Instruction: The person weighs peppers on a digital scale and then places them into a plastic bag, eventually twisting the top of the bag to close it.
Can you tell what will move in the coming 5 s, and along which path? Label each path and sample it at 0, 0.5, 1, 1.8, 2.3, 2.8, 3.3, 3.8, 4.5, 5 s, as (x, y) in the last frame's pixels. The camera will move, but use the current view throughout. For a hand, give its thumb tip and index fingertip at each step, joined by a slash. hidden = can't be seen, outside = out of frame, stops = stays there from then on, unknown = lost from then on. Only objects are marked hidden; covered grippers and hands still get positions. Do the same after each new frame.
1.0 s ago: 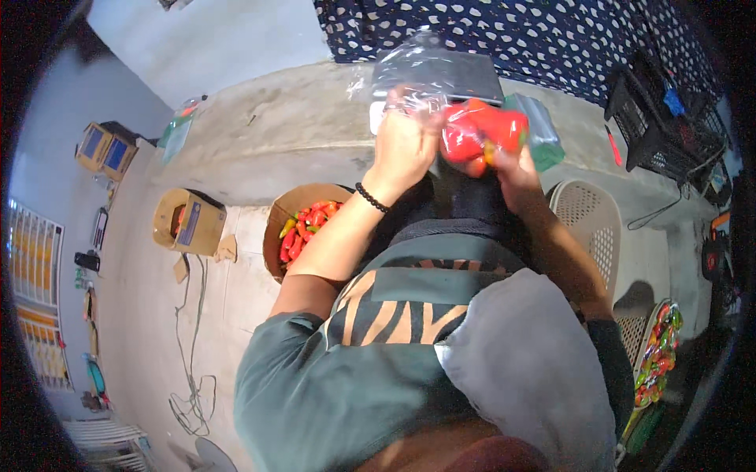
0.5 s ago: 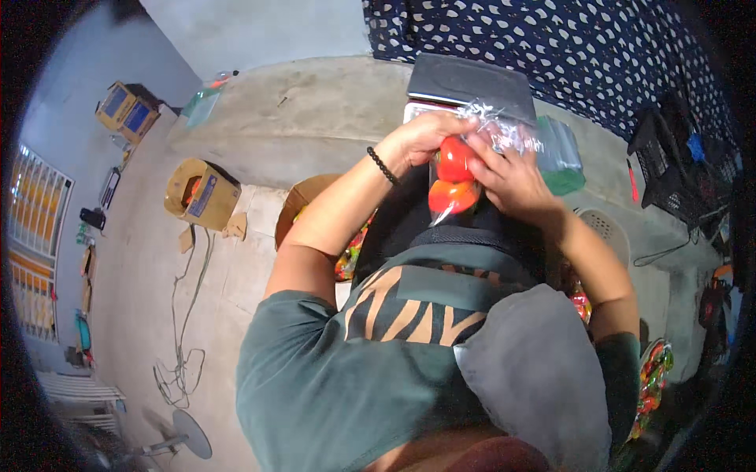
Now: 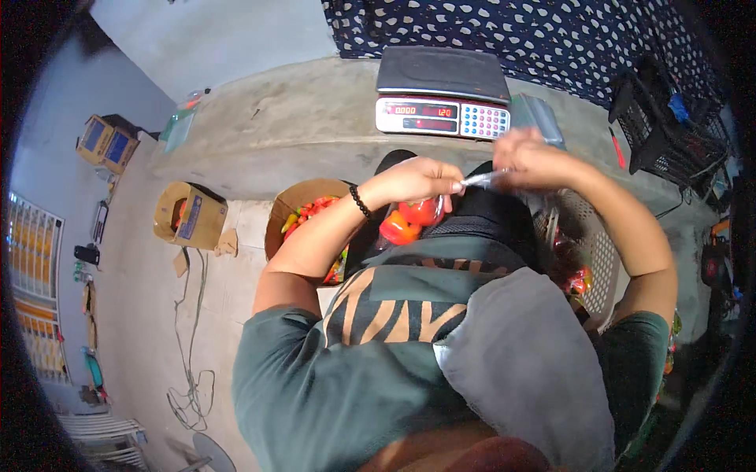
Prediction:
clear plastic bag of red peppers: (411, 218) (424, 214) (396, 214) (448, 171) (470, 169) (460, 158) (458, 136) (472, 166) (479, 192) (499, 172)
left hand: (460, 189)/(455, 201) (460, 180)/(469, 189) (442, 175)/(433, 192) (452, 126)/(444, 113) (458, 142)/(449, 100) (461, 113)/(462, 128) (466, 109)/(453, 84) (480, 138)/(479, 139) (483, 153)/(481, 158) (491, 141)/(491, 143)
right hand: (500, 179)/(507, 177) (473, 175)/(454, 168) (509, 207)/(496, 180) (488, 80)/(495, 96) (503, 109)/(505, 107) (473, 58)/(479, 59) (504, 81)/(508, 79) (499, 79)/(506, 78) (509, 100)/(516, 102) (521, 94)/(515, 107)

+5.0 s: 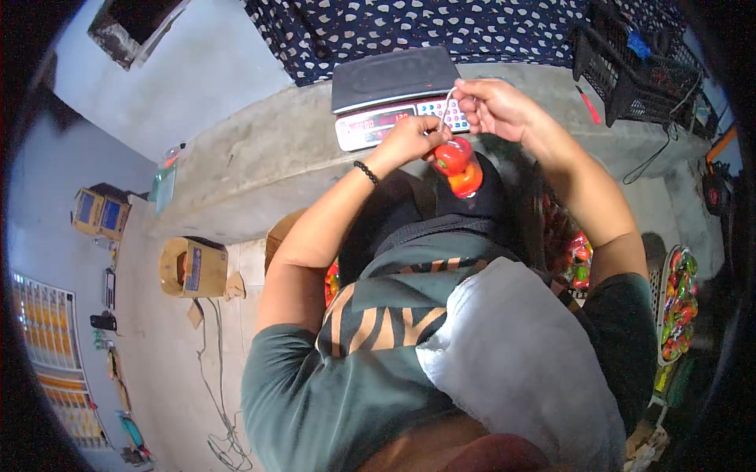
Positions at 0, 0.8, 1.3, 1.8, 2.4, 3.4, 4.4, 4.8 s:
clear plastic bag of red peppers: (458, 166) (472, 147) (448, 99) (428, 154) (444, 153) (458, 195) (466, 196) (473, 194)
left hand: (445, 137)/(446, 139) (432, 139)/(431, 138) (411, 101)/(412, 100) (413, 134)/(412, 135) (436, 118)/(438, 110) (454, 159)/(456, 158) (451, 152)/(455, 158) (470, 150)/(474, 157)
right hand: (458, 82)/(455, 98) (462, 133)/(450, 135) (433, 102)/(429, 117) (438, 116)/(444, 130) (444, 104)/(446, 130) (457, 166)/(464, 156) (458, 162)/(460, 156) (471, 160)/(476, 158)

